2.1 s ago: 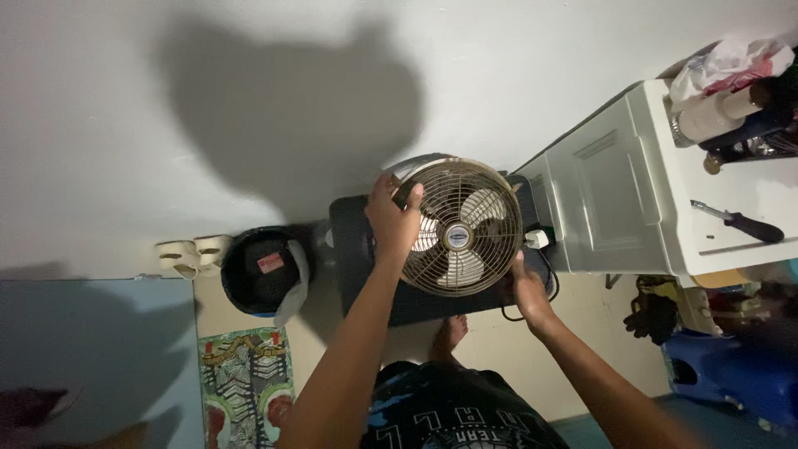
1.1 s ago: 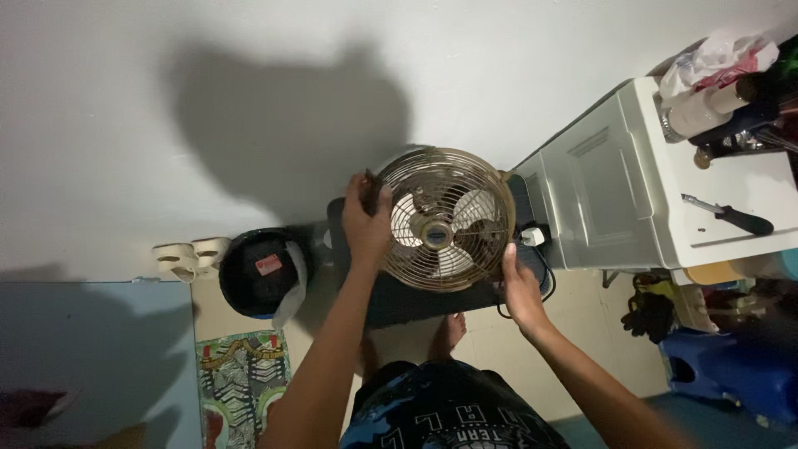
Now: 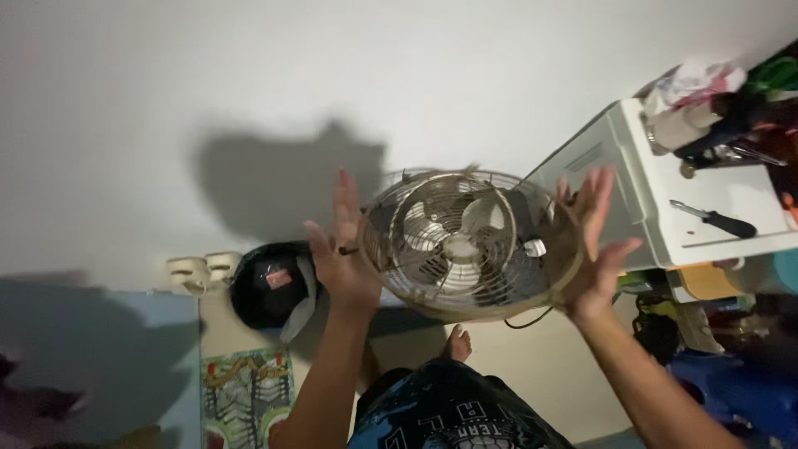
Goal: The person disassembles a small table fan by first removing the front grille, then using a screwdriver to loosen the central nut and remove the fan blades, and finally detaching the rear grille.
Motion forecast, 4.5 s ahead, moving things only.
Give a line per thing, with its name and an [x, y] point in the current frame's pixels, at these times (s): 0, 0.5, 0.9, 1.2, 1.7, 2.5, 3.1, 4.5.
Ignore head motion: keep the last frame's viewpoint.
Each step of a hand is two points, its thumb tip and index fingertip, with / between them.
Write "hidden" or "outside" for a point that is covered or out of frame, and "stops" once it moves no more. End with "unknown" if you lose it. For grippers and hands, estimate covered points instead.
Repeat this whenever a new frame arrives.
round wire front fan grille: [468, 247] [544, 239] [569, 274] [578, 310] [642, 412] [532, 399] [509, 384] [526, 411]
left hand: [307, 227]/[342, 176] [341, 194]/[400, 126] [453, 200]/[453, 159] [534, 243]/[529, 218] [649, 339]/[648, 318] [533, 366]/[521, 354] [513, 371]/[513, 355] [589, 384]/[594, 372]
right hand: [633, 242]/[606, 166] outside/[742, 169] [768, 279]/[749, 227] [717, 313]/[697, 293] outside/[714, 433] [569, 436]/[555, 430] [522, 420]/[520, 416] [615, 427]/[608, 406]

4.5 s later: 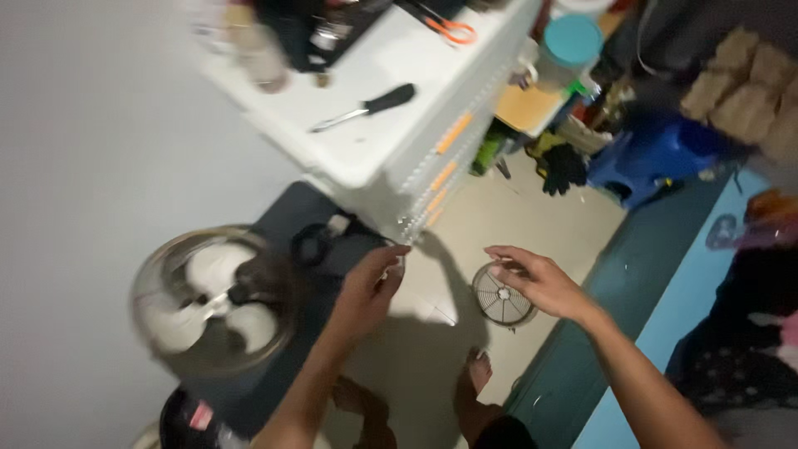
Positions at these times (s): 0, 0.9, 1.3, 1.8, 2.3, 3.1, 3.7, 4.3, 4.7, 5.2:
small table fan body with rear grille: [214, 301] [214, 301] [214, 301] [214, 301] [214, 301] [214, 301] [214, 301] [185, 289] [181, 293] [188, 293]
white three-blade fan propeller: [217, 306] [217, 306] [216, 288] [220, 292] [219, 286] [200, 289] [216, 284] [165, 306] stops
black-handled screwdriver: [365, 109] [365, 109] [365, 109] [365, 109] [365, 109] [365, 109] [365, 109] [365, 109] [345, 86] [396, 63]
left hand: [401, 266]/[408, 246] [184, 349]/[192, 330] [196, 334]/[188, 310] [240, 302]/[202, 282] [235, 297]/[219, 286] [238, 313]/[212, 296] [235, 281]/[218, 272] [177, 328]/[140, 320] [170, 341]/[128, 334] [182, 350]/[150, 336]
right hand: [495, 270]/[489, 251] [275, 290]/[279, 270] [267, 287]/[274, 277] [255, 300]/[251, 283] [267, 288]/[266, 256] [283, 287]/[285, 237] [280, 280]/[275, 237] [297, 244]/[281, 231] [366, 85]/[341, 65] [400, 73]/[401, 59]

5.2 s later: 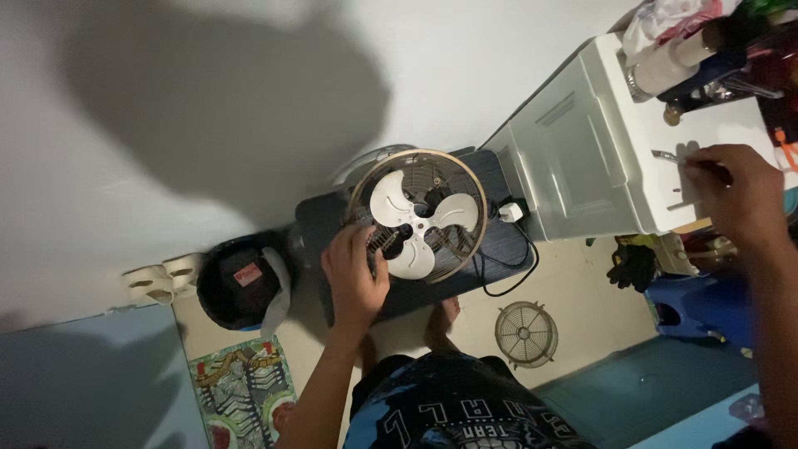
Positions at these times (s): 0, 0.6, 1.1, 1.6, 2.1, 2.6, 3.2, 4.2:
white three-blade fan propeller: [419, 226] [419, 226] [423, 221] [422, 219] [425, 222] [423, 221] [420, 211] [423, 203]
black-handled screwdriver: [693, 163] [651, 172] [520, 205] [497, 193] [503, 211] [500, 205] [499, 200] [530, 180]
left hand: [380, 255]/[369, 229] [356, 230]/[330, 201] [363, 209]/[365, 180] [365, 206]/[360, 173] [370, 208]/[370, 169] [367, 176]/[368, 186] [364, 177]/[365, 175] [364, 178]/[361, 187]
right hand: [691, 173]/[702, 165] [651, 174]/[645, 157] [498, 200]/[494, 189] [485, 194]/[492, 177] [488, 207]/[488, 202] [485, 201]/[491, 204] [483, 197]/[487, 201] [511, 185]/[520, 205]

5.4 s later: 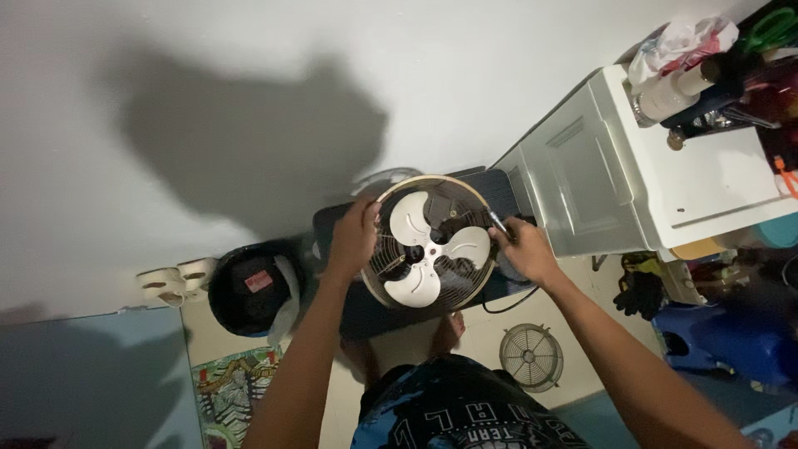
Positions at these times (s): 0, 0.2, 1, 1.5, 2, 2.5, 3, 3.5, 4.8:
small table fan body with rear grille: [430, 243] [419, 248] [420, 239] [407, 242] stops
white three-blade fan propeller: [431, 251] [422, 252] [422, 237] [415, 239] [405, 230] stops
black-handled screwdriver: [504, 231] [494, 233] [517, 247] [486, 309] [469, 305] [447, 294] [439, 281] stops
left hand: [374, 206]/[375, 201] [368, 200]/[368, 198] [417, 264]/[411, 229] [411, 282]/[412, 243] [407, 276]/[407, 233] [400, 289]/[414, 229] [404, 285]/[413, 224] [402, 283]/[413, 228] [400, 251]/[405, 227]
right hand: [492, 233]/[500, 237] [482, 234]/[490, 241] [507, 241]/[502, 245] [482, 307]/[479, 294] [470, 309]/[464, 293] [450, 308]/[447, 292] [439, 291]/[439, 277] [433, 288]/[433, 274] [437, 280]/[428, 270]

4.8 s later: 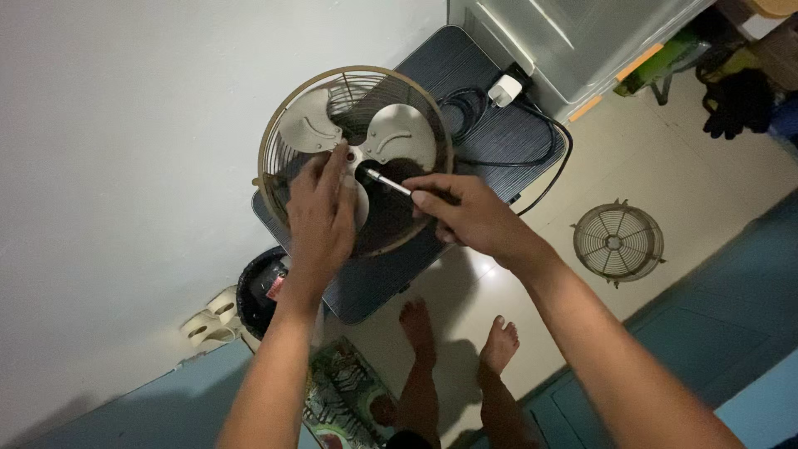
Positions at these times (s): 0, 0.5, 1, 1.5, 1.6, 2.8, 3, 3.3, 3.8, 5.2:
white three-blade fan propeller: [352, 157] [354, 158] [359, 156] [360, 159] [363, 157] [362, 167] stops
black-handled screwdriver: [414, 195] [409, 203] [405, 202] [400, 203] [401, 196] [416, 207] [415, 210] [434, 217] [436, 212] [441, 219]
left hand: [346, 179]/[341, 143] [347, 184]/[347, 145] [349, 183]/[350, 146] [352, 186]/[350, 148] [353, 186]/[353, 148] [365, 204]/[364, 166] [416, 233]/[423, 186] [414, 224]/[434, 202] [417, 221]/[435, 201] [431, 231]/[439, 208]
right hand: [416, 198]/[403, 190] [405, 212]/[401, 199] [401, 214]/[394, 199] [403, 219]/[396, 192] [413, 221]/[399, 188] [436, 229]/[431, 184] [431, 236]/[433, 189] [437, 229]/[455, 208] [444, 228]/[450, 214] [461, 212]/[456, 213]

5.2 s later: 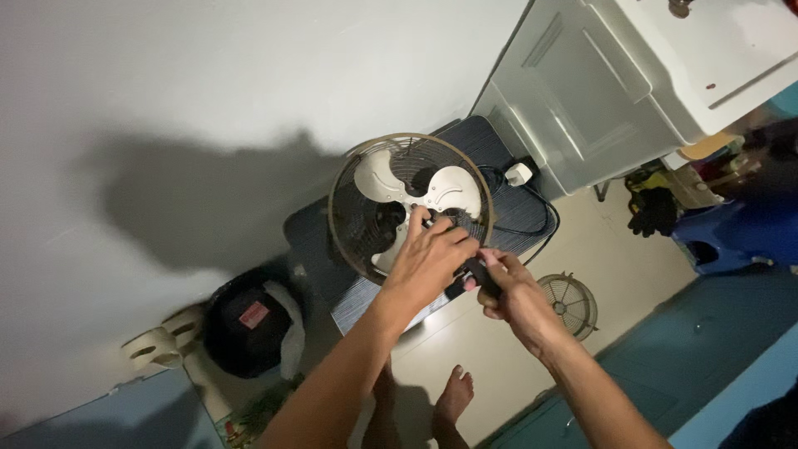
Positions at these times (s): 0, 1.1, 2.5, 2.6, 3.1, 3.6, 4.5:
black-handled screwdriver: [469, 262] [477, 257] [478, 251] [477, 250] [475, 247] [482, 237] [490, 255]
left hand: [459, 272]/[469, 253] [469, 265]/[476, 250] [461, 259]/[479, 238] [459, 261]/[475, 240] [439, 244]/[444, 220] [423, 214]/[427, 215] [446, 232]/[450, 232]
right hand: [489, 257]/[479, 259] [496, 253]/[486, 247] [489, 245]/[478, 240] [487, 248]/[480, 240] [478, 265]/[485, 233] [486, 247]/[491, 233] [488, 257]/[486, 268]

